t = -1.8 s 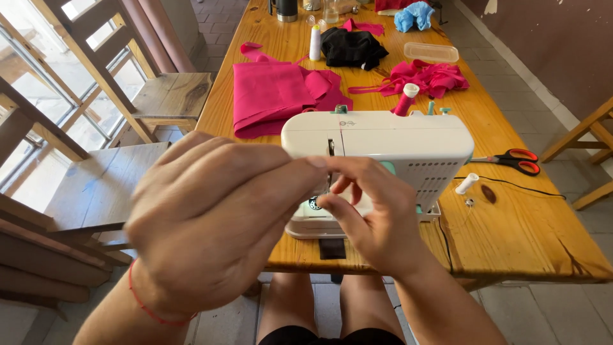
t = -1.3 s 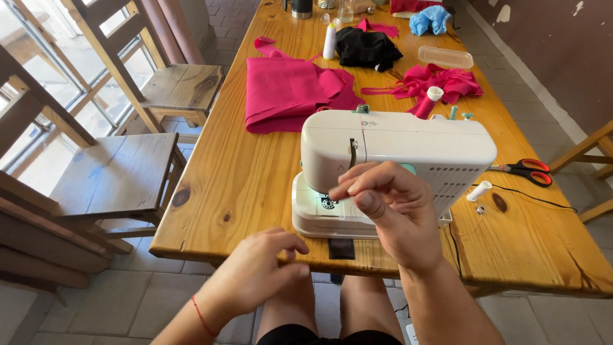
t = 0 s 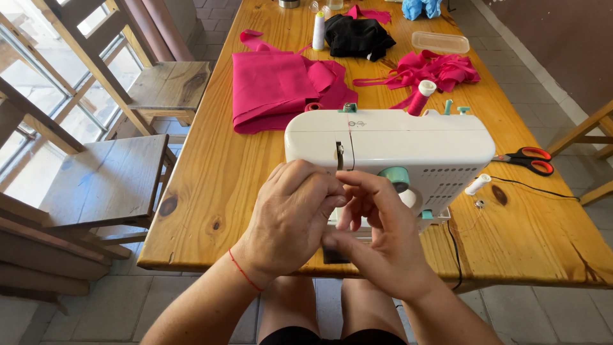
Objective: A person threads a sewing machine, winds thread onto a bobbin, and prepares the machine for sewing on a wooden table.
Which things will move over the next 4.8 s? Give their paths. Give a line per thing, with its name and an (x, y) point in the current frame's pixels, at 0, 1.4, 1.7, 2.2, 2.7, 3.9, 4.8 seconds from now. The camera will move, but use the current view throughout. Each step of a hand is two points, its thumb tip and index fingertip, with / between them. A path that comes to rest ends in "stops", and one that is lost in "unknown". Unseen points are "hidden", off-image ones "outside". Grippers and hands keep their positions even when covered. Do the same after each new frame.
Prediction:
pink thread strand: (351, 155) (355, 144) (352, 144) (349, 144) (348, 143) (324, 176) (339, 168)
left hand: (334, 193)/(337, 199) (331, 150)/(337, 140) (330, 151)/(337, 141) (329, 151)/(336, 139) (316, 144)/(319, 150) (293, 207)/(303, 201) (311, 192)/(313, 178)
right hand: (328, 237)/(342, 177) (367, 149)/(358, 153) (362, 146)/(356, 150) (359, 147)/(354, 149) (355, 155)/(358, 145) (360, 204)/(360, 194) (356, 164)/(355, 161)

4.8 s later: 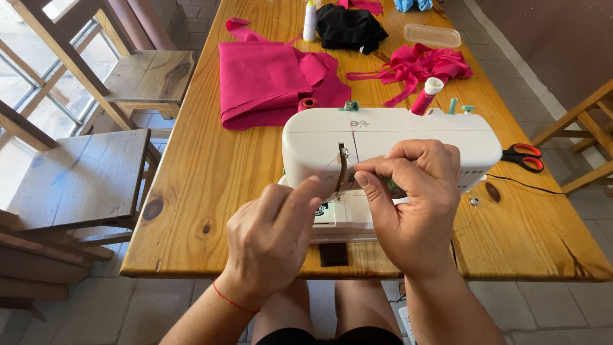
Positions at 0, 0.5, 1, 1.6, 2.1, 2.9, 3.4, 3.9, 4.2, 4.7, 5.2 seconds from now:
pink thread strand: (342, 172) (324, 179) (332, 205) (334, 221) (329, 210) (313, 207) (319, 209) (318, 207) (325, 218) (322, 248) (330, 265)
left hand: (312, 197)/(314, 182) (271, 214)/(283, 210) (324, 249)/(330, 237) (320, 279)/(326, 266) (314, 248)/(310, 257) (312, 203)/(310, 202) (316, 204)/(316, 199) (313, 203)/(311, 206) (320, 217)/(318, 222) (310, 251)/(312, 255) (312, 258)/(312, 263)
right hand: (361, 167)/(360, 163) (383, 173)/(379, 165) (332, 219)/(329, 214) (329, 204)/(329, 210) (327, 202)/(326, 214) (322, 206)/(329, 221) (317, 208)/(320, 214) (319, 207)/(320, 211) (325, 232)/(326, 237) (334, 280)/(333, 269) (349, 275)/(349, 272)

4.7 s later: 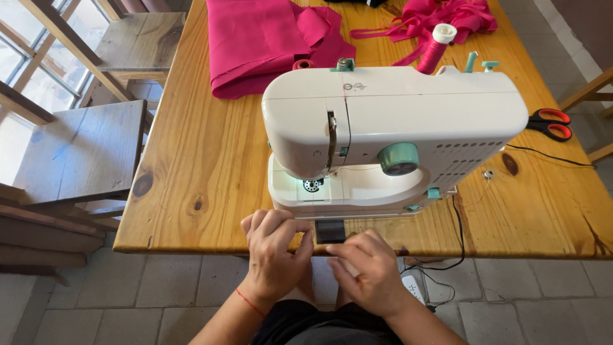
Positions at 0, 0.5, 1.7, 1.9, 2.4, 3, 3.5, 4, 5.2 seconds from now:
white and teal sewing machine: (385, 139) (385, 139) (385, 139) (385, 139) (385, 139) (385, 139) (385, 139) (385, 139) (376, 106)
pink thread strand: (318, 225) (327, 243) hidden hidden hidden hidden hidden hidden hidden
left hand: (305, 228)/(308, 233) (308, 235)/(308, 241) (298, 227)/(297, 225) (298, 227)/(298, 224) (303, 222)/(303, 223) (308, 226)/(308, 229) (306, 221)/(304, 227) (306, 220)/(304, 227) (304, 186)/(302, 183)
right hand: (330, 260)/(329, 248) (347, 253)/(347, 251) (350, 245)/(363, 260) (351, 243)/(365, 261) (352, 246)/(365, 262) (342, 249)/(348, 254) (423, 223)/(445, 204) (456, 220)/(477, 201) (429, 174)/(461, 137)

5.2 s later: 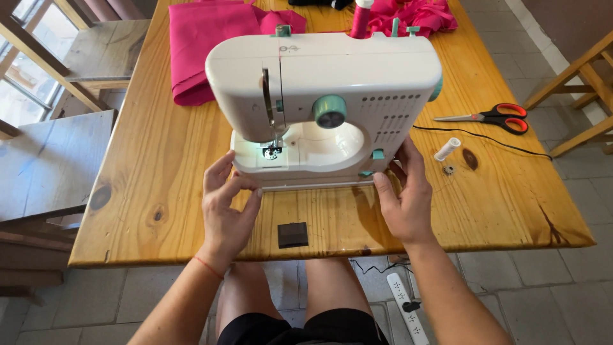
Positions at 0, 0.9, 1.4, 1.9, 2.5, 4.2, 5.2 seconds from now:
white and teal sewing machine: (321, 107) (344, 99) stops

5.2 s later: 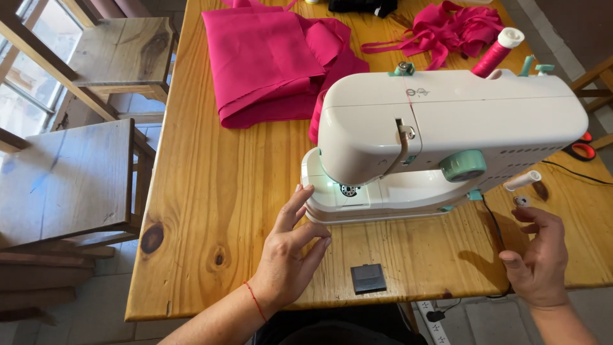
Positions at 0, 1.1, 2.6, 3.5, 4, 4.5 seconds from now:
left hand: (325, 238)/(328, 243) (318, 226)/(327, 237) (324, 240)/(327, 250) (338, 245)/(336, 237) (325, 241)/(320, 231) (324, 221)/(328, 195)
right hand: (506, 253)/(525, 211) (529, 245)/(507, 224) (511, 224)/(503, 209) (497, 259)/(516, 207) (501, 265)/(507, 213) (445, 267)/(462, 219)

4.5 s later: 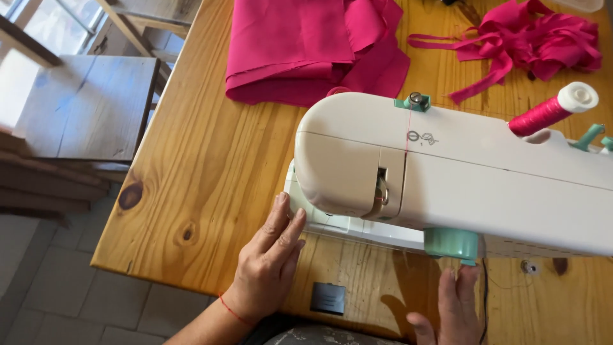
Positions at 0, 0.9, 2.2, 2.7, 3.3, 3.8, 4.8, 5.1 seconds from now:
scissors with red and black handles: hidden hidden outside outside outside (566, 203) (423, 303) (414, 298)
left hand: (294, 238)/(303, 215) (275, 239)/(304, 209) (316, 267)/(320, 274) (316, 268)/(322, 271) (318, 273)/(324, 275) (325, 294)/(332, 292) (316, 303)/(323, 306) (317, 299)/(325, 303)
right hand: (413, 318)/(449, 275) (388, 294)/(435, 251) outside outside outside/(609, 161) (587, 212)/(556, 192) (381, 295)/(376, 292) (379, 288)/(371, 285)

